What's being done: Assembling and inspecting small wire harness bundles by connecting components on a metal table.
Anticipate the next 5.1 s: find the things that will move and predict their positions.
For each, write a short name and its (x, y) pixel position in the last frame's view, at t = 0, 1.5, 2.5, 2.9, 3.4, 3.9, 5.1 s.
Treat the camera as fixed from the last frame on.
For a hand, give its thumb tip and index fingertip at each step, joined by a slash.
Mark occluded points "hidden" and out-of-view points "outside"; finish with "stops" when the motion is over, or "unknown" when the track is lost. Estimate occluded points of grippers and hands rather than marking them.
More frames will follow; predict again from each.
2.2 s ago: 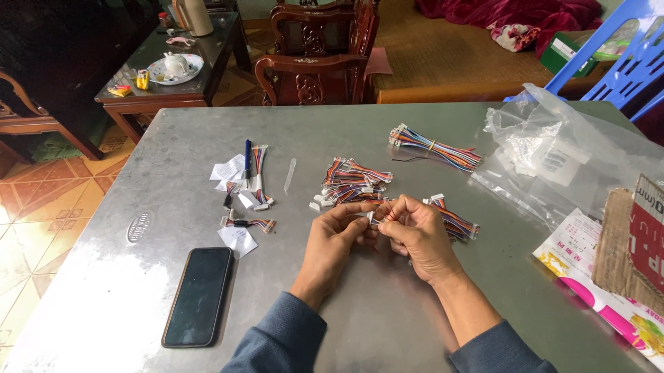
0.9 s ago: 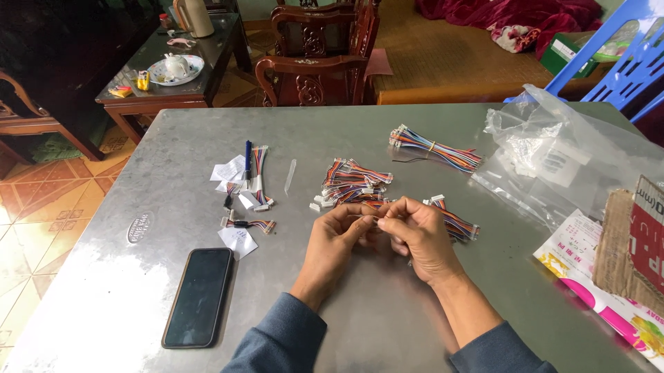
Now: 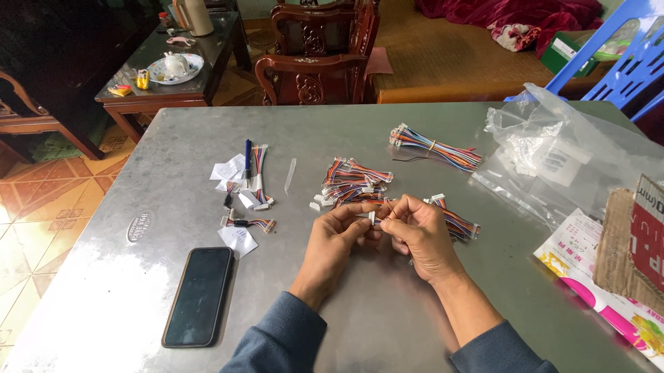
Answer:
multicolored wire harness with white connectors: (383, 218) (381, 215) (381, 219) (381, 221) (381, 221) (382, 220) (413, 210)
left hand: (369, 222)/(375, 208) (371, 216)/(375, 211) (370, 220)/(378, 208) (368, 222)/(375, 210) (368, 223)/(376, 212) (369, 221)/(378, 211) (331, 222)/(338, 209)
right hand: (381, 224)/(391, 225) (375, 225)/(384, 223) (379, 225)/(387, 225) (382, 217)/(389, 218) (381, 228)/(387, 230) (382, 229)/(388, 231) (406, 213)/(411, 210)

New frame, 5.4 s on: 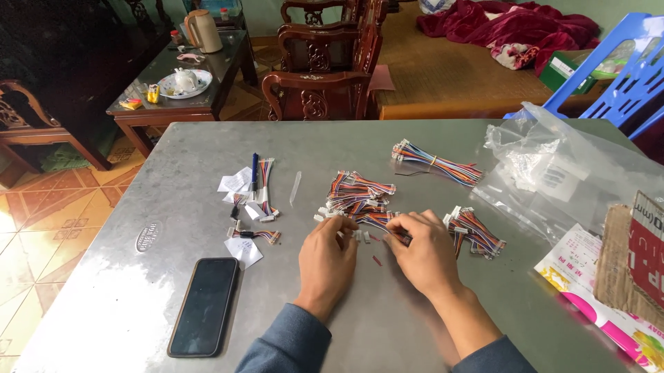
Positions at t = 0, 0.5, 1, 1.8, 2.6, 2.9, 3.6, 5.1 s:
multicolored wire harness: (378, 222) (375, 221) (388, 219) (388, 222) (409, 223) (401, 218) (397, 220) (391, 224)
small white connector housing: hidden hidden hidden hidden (359, 247) (361, 240) (365, 222) (370, 228)
left hand: (348, 241)/(356, 232) (345, 239)/(353, 225) (367, 233)/(369, 226) (367, 225)/(372, 234) (361, 251)/(357, 246) (373, 239)/(370, 234) (366, 225)/(368, 218) (365, 230)/(372, 220)
right hand: (389, 238)/(389, 232) (389, 238)/(390, 237) (390, 217)/(399, 210) (384, 218)/(388, 230) (397, 216)/(397, 214) (390, 227)/(390, 222) (379, 229)/(383, 225) (379, 233)/(382, 231)

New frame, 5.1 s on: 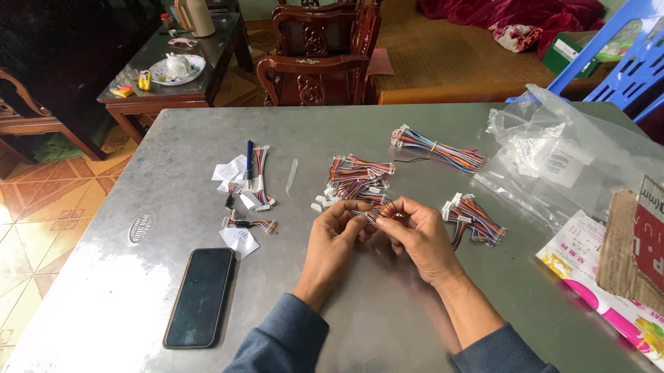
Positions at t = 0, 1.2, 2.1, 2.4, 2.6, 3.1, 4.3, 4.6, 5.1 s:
left hand: (362, 218)/(370, 208) (371, 225)/(375, 204) (373, 225)/(375, 205) (373, 224)/(376, 203) (373, 223)/(375, 204) (378, 220)/(380, 208) (372, 225)/(377, 206) (371, 223)/(377, 208) (373, 219)/(379, 208)

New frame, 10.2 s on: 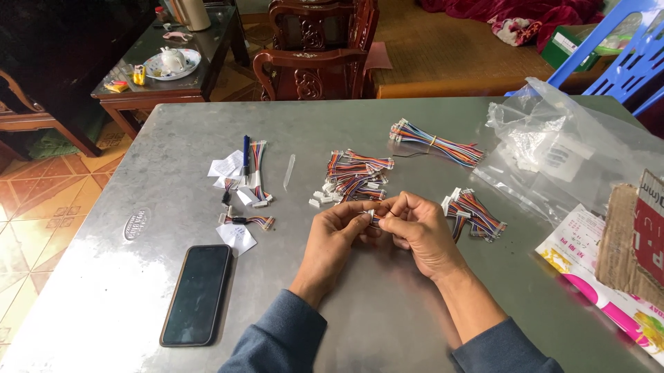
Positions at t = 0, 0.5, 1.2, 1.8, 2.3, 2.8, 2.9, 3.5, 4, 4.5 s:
multicolored wire harness: (383, 214) (381, 215) (380, 218) (381, 218) (416, 207) (458, 229) stops
small white connector housing: (371, 214) (371, 215) (370, 217) (372, 217) (400, 205) (462, 212) stops
multicolored wire harness: hidden hidden hidden hidden (367, 210) (370, 205) (373, 202) (375, 196) (384, 194) (386, 205)
left hand: (371, 216)/(378, 204) (373, 217)/(380, 204) (370, 218)/(374, 208) (369, 217)/(377, 207) (320, 214)/(318, 185) (346, 225)/(351, 209) (348, 225)/(350, 209) (349, 223)/(352, 206) (375, 216)/(373, 214) (367, 224)/(372, 232)
right hand: (377, 223)/(388, 222) (378, 221)/(386, 218) (382, 222)/(388, 220) (378, 222)/(386, 219) (406, 206)/(412, 202) (383, 218)/(389, 216) (387, 212)/(391, 207) (378, 209)/(378, 199) (373, 206)/(373, 208) (378, 208)/(379, 209)

